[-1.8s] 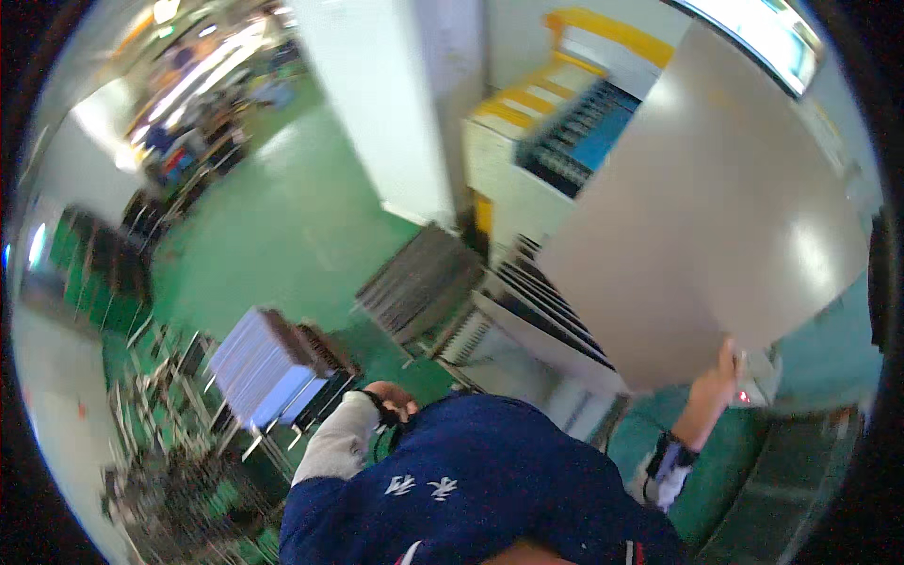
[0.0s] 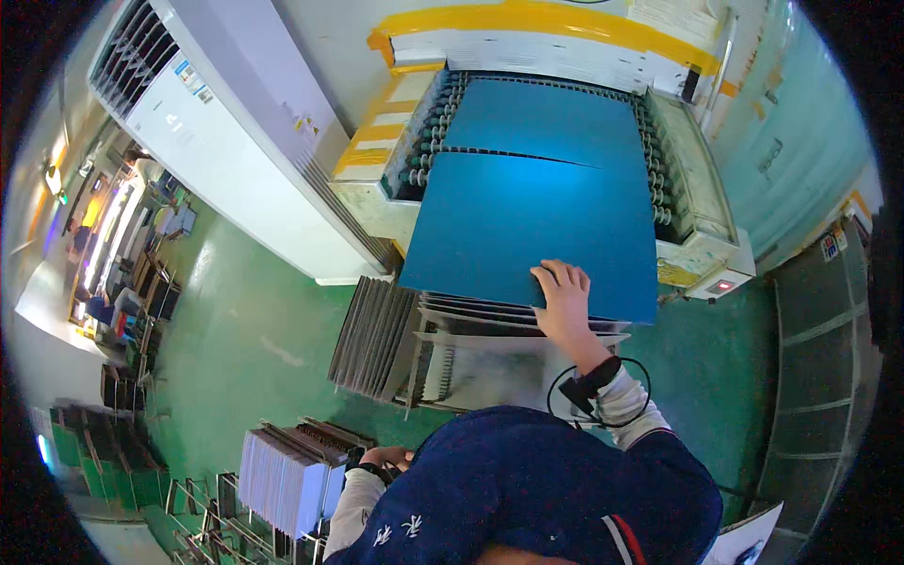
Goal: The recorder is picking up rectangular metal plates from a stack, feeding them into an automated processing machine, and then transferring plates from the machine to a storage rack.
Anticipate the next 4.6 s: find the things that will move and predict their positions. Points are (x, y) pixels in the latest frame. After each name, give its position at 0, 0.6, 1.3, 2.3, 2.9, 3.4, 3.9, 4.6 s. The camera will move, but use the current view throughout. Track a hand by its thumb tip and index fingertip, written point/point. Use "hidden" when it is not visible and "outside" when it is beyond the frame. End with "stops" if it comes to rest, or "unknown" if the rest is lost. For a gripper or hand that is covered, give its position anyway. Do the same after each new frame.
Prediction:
blue-faced copper plate: (534, 229) (515, 233) (518, 225) (519, 212) (515, 208) (526, 190) (539, 181) (537, 170)
left hand: (414, 473)/(419, 461) (425, 477)/(432, 473) (427, 479)/(434, 475) (429, 481)/(432, 479) (427, 477)/(429, 473) stops
right hand: (542, 305)/(537, 272) (544, 292)/(541, 258) (545, 283)/(542, 248) (547, 271)/(545, 237) (545, 262)/(542, 228) (544, 258)/(542, 225) (544, 249)/(542, 218) (540, 233)/(537, 203)

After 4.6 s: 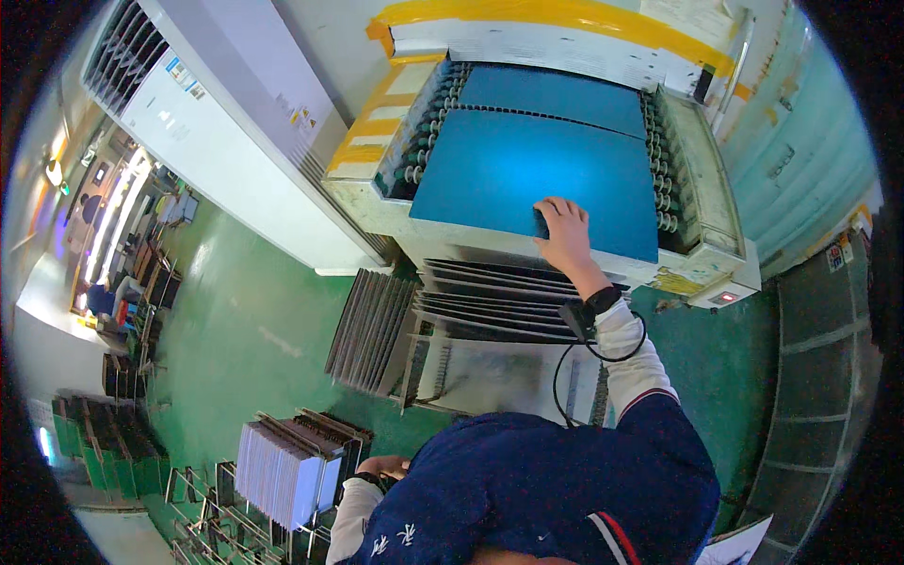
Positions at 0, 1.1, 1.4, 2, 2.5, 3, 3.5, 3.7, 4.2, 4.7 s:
blue-faced copper plate: (540, 172) (493, 178) stops
blue-faced copper plate: (501, 338) (506, 340) (510, 347) (520, 337) (523, 334) (514, 331) stops
right hand: (541, 237)/(539, 206) (514, 342)/(513, 322) (517, 359)/(517, 338) (536, 337)/(543, 335) stops

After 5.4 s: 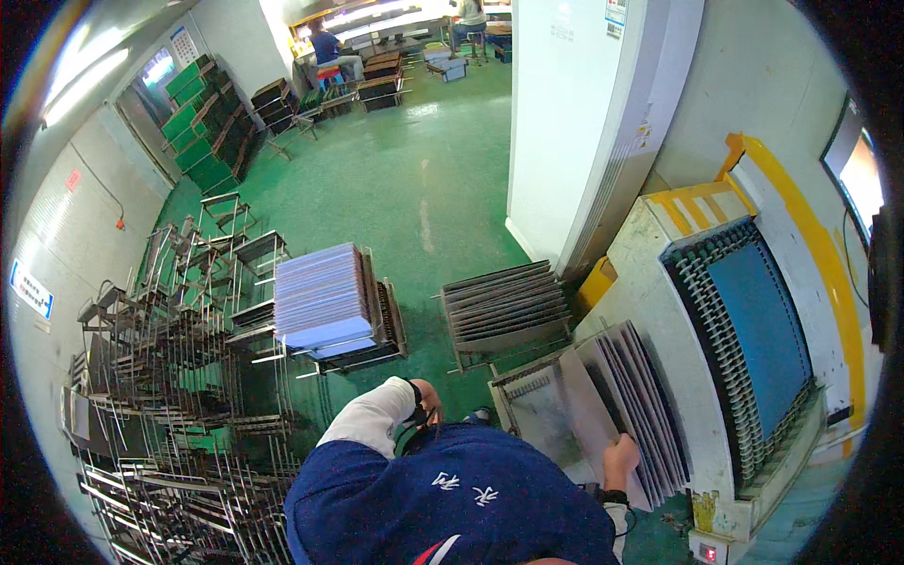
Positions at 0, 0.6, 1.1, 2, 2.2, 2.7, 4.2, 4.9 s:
blue-faced copper plate: (595, 421) (593, 426) (605, 428) (797, 387) (724, 390) (718, 374) (728, 364) (734, 365)
left hand: (421, 427)/(428, 431) (423, 428)/(428, 433) (423, 419)/(430, 425) (431, 413)/(432, 413) stops
right hand: (613, 443)/(620, 444) (609, 448)/(614, 449) (630, 453)/(635, 456) (763, 481)/(777, 470) (709, 448)/(721, 427) (671, 417)/(695, 401) (691, 405)/(712, 388) (696, 400)/(715, 384)

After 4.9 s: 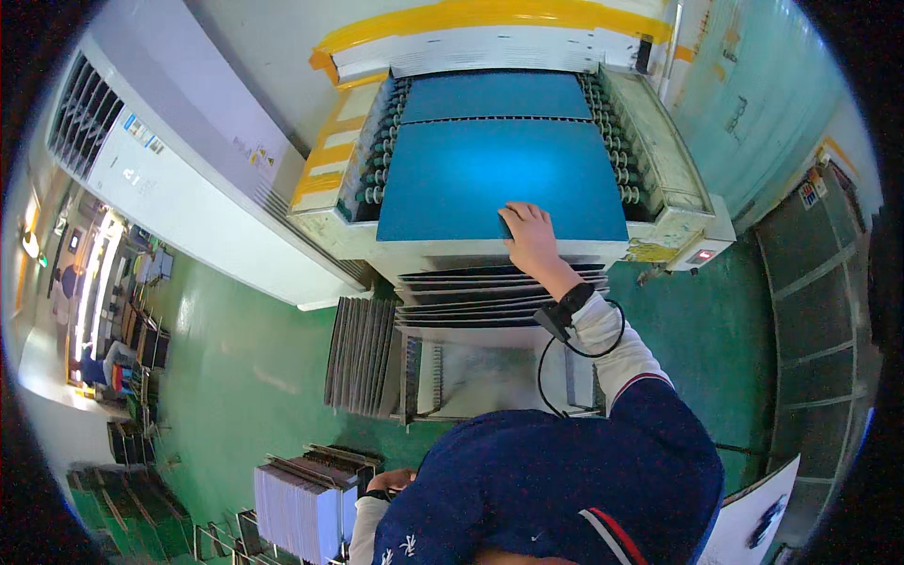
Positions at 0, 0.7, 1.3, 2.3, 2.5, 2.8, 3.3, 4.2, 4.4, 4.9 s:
blue-faced copper plate: (501, 177) (511, 181) (465, 143) stops
blue-faced copper plate: (494, 336) (494, 336) (493, 336) (496, 337) (493, 336) (495, 337) (496, 334) (604, 143) (532, 199) (512, 269)
left hand: (420, 495)/(422, 482) (420, 497)/(423, 484) (423, 496)/(427, 482) (411, 491)/(414, 478) (397, 485)/(397, 469) unknown
right hand: (511, 240)/(504, 212) (506, 248)/(500, 226) (514, 338)/(513, 325) (525, 337)/(525, 336) (522, 338)/(522, 336) (523, 337)/(524, 336) (524, 328)/(530, 328) (679, 283)/(680, 264) (663, 300)/(660, 273) (574, 340)/(560, 316)

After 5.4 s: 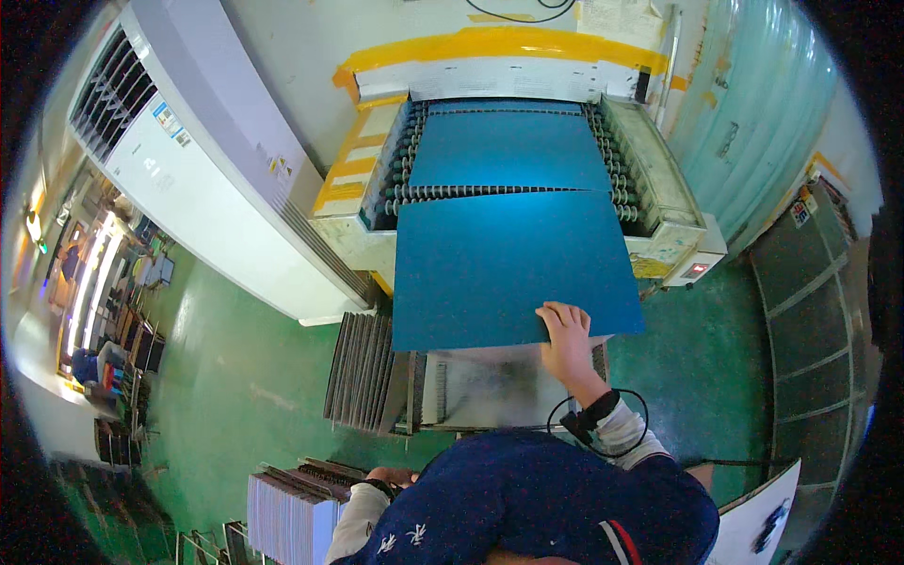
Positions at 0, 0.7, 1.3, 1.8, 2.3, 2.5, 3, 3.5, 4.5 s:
blue-faced copper plate: (514, 268) (513, 248) (518, 239) (519, 233) (518, 226) (517, 224) (517, 219) (516, 212) (517, 200)
right hand: (552, 338)/(544, 312) (549, 318)/(542, 291) (551, 309)/(547, 282) (550, 302)/(546, 276) (548, 295)/(544, 269) (548, 292)/(544, 265) (547, 287)/(543, 259) (547, 279)/(542, 253) (545, 264)/(541, 239)

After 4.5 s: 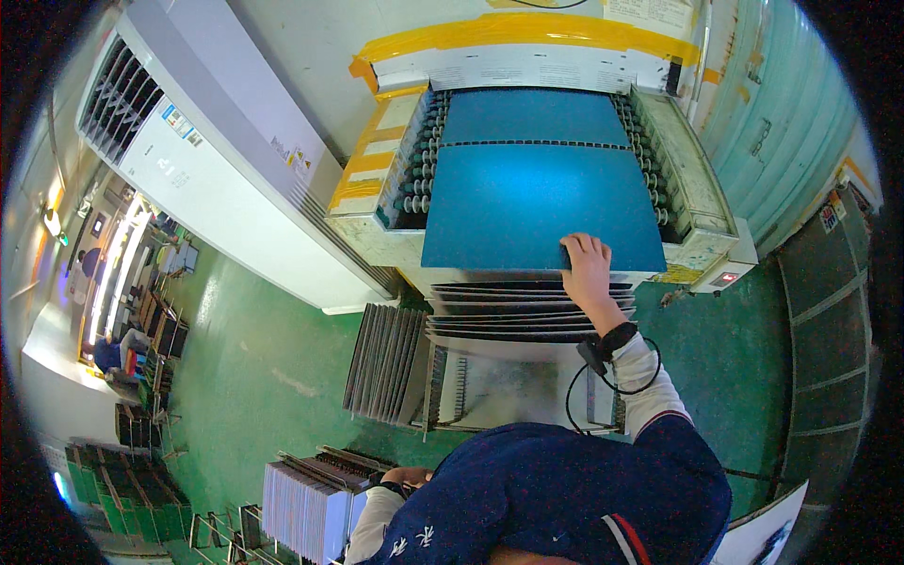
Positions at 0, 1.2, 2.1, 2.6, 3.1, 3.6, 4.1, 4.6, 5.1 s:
blue-faced copper plate: (541, 202) (542, 187) (551, 186) (542, 179) stops
blue-faced copper plate: (520, 347) (520, 347) (520, 347) (520, 347) (520, 347) (524, 354) (525, 325) (558, 248) (557, 277)
right hand: (570, 268)/(566, 242) (564, 247)/(564, 222) (551, 251)/(554, 226) (541, 364)/(542, 343) (542, 352)/(544, 350) (538, 352)/(543, 351) (579, 322)/(591, 320) (607, 325)/(605, 308) (571, 346)/(570, 332)

